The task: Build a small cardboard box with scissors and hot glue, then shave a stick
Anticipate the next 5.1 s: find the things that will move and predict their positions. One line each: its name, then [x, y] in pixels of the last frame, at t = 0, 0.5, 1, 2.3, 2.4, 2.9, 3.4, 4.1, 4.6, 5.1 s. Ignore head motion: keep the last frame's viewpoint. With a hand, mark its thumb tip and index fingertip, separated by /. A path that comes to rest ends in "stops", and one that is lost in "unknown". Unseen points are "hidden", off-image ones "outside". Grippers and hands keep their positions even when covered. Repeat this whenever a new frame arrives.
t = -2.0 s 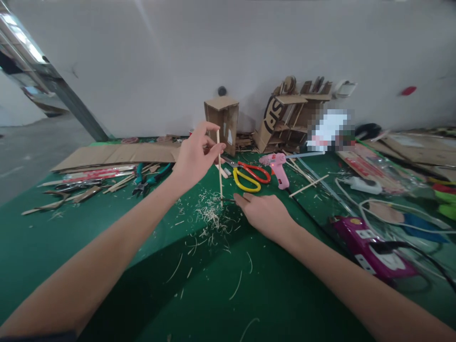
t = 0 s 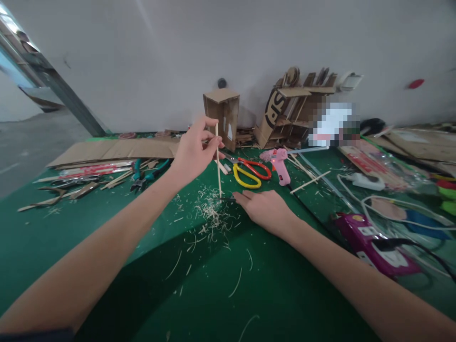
dark craft knife: [232, 198] [234, 188] [234, 184] [233, 192] [233, 185] [233, 192] [235, 183] [234, 191] [237, 181] [234, 195]
right hand: [249, 198]/[236, 191] [250, 193]/[235, 181] [249, 190]/[235, 179] [245, 196]/[233, 185] [246, 193]/[234, 180] [245, 196]/[234, 187] [245, 190]/[235, 183] [243, 193]/[234, 184] [243, 188]/[237, 177] [246, 198]/[236, 189]

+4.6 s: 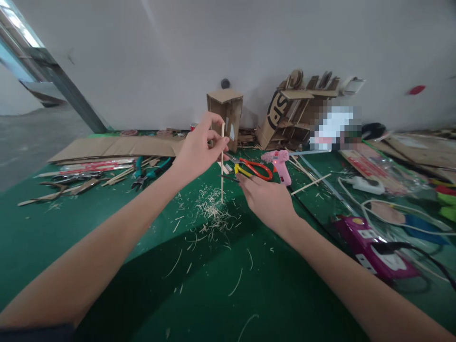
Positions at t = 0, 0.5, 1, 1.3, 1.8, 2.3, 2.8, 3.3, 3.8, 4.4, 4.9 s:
dark craft knife: [238, 181] [234, 195] [234, 199] [234, 191] [233, 199] [237, 182] [239, 181] [237, 182] [233, 198] [240, 175] [238, 181]
left hand: [228, 141]/[226, 127] [226, 141]/[224, 127] [226, 141]/[222, 128] [227, 141]/[222, 128] [225, 141]/[223, 128] [227, 141]/[226, 128] [228, 141]/[231, 128] [228, 141]/[232, 129] [226, 141]/[231, 131] stops
right hand: [244, 187]/[238, 177] [246, 198]/[237, 189] [245, 200]/[237, 193] [243, 194]/[236, 188] [241, 200]/[236, 198] [243, 187]/[235, 178] [247, 183]/[240, 174] [245, 185]/[238, 177] [245, 197]/[235, 192] [248, 186]/[239, 175] [245, 189]/[238, 177]

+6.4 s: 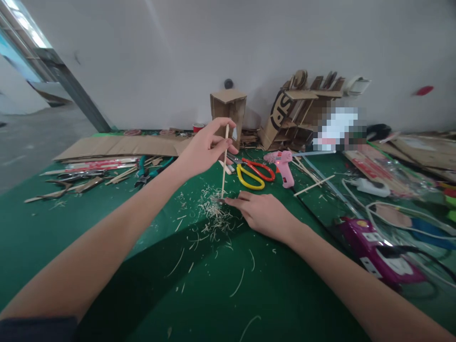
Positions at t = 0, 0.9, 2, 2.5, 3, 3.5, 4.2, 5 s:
dark craft knife: [232, 203] [231, 203] [230, 202] [232, 184] [226, 206] [232, 182] [232, 185] [231, 190]
right hand: [243, 207]/[225, 199] [243, 204]/[225, 197] [246, 206]/[227, 198] [246, 196]/[228, 185] [242, 207]/[223, 200] [244, 192]/[227, 181] [247, 195]/[229, 184] [244, 197]/[226, 187]

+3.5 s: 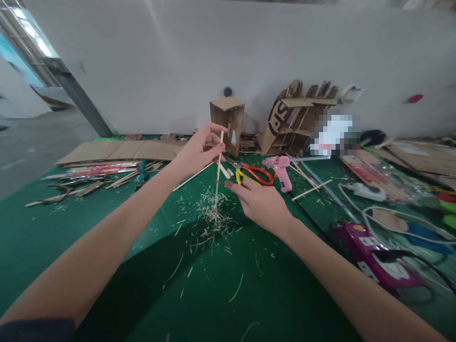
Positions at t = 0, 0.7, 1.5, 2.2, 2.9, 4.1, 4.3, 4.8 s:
thin wooden stick: [219, 169] [219, 169] [222, 170] [223, 168] [221, 167] [222, 165] [234, 169] [251, 178]
dark craft knife: [231, 186] [231, 189] [230, 194] [230, 199] [231, 208] [261, 187] [283, 174] [294, 170]
left hand: [225, 146]/[228, 134] [228, 149]/[230, 133] [229, 148]/[228, 131] [228, 148]/[229, 130] [226, 148]/[227, 130] [228, 145]/[227, 137] [239, 177]/[239, 173] [240, 177]/[238, 182]
right hand: [242, 197]/[226, 186] [245, 199]/[228, 188] [243, 202]/[225, 192] [245, 206]/[226, 195] [246, 213]/[227, 204] [251, 192]/[244, 189] [272, 170]/[263, 173] [274, 170]/[270, 176]

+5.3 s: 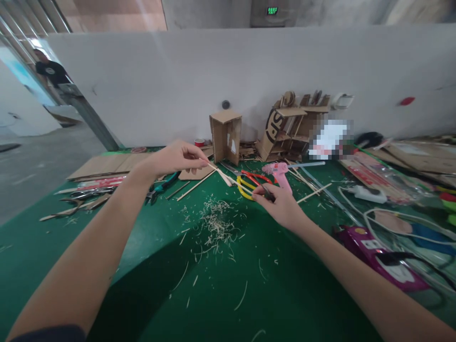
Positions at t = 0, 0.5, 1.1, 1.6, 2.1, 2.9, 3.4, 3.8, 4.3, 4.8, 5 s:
thin wooden stick: [221, 173] [229, 188] [220, 187] [228, 186] [227, 186] [227, 184] [227, 183] [227, 183] [227, 183] [225, 181] [225, 180]
dark craft knife: [268, 194] [247, 205] [246, 195] [245, 191] [242, 193] [239, 191] [236, 190] [236, 201] [236, 192] [235, 199] [236, 196]
left hand: [208, 164]/[209, 168] [216, 153]/[216, 158] [222, 152]/[233, 153] [234, 162]/[237, 145] [231, 162]/[233, 157] [231, 160]/[234, 156] [232, 161]/[235, 157] [234, 160]/[236, 159] [232, 160]/[235, 159] [230, 157]/[233, 157] [229, 156]/[232, 156]
right hand: [254, 195]/[254, 198] [244, 209]/[240, 207] [249, 200]/[243, 196] [251, 193]/[246, 192] [248, 198]/[244, 196] [245, 196]/[241, 190] [243, 197]/[236, 190] [241, 203]/[237, 199] [243, 199]/[237, 192] [244, 204]/[236, 196] [247, 202]/[239, 194]

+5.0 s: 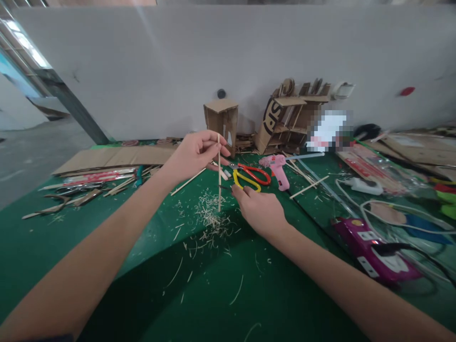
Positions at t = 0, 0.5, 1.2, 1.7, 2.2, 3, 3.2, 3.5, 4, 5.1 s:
thin wooden stick: [219, 173] [219, 171] [219, 169] [220, 170] [221, 168] [225, 170] [227, 168] [224, 171] stops
dark craft knife: [232, 190] [233, 188] [234, 186] [231, 191] [230, 198] [232, 187] [227, 200] [232, 192] [241, 196] [235, 191]
left hand: [224, 148]/[228, 148] [221, 146]/[226, 146] [222, 145]/[225, 146] [225, 145]/[228, 147] [225, 145]/[228, 148] [231, 147]/[234, 150] [234, 147]/[237, 150] [230, 146]/[233, 149] [226, 146]/[229, 146] [226, 147]/[230, 151]
right hand: [243, 196]/[235, 188] [244, 193]/[235, 185] [244, 190]/[236, 184] [239, 195]/[233, 188] [238, 199]/[234, 198] [234, 188]/[237, 188] [231, 199]/[235, 202] [233, 194]/[234, 193] [244, 201]/[228, 192] [243, 192]/[242, 190]

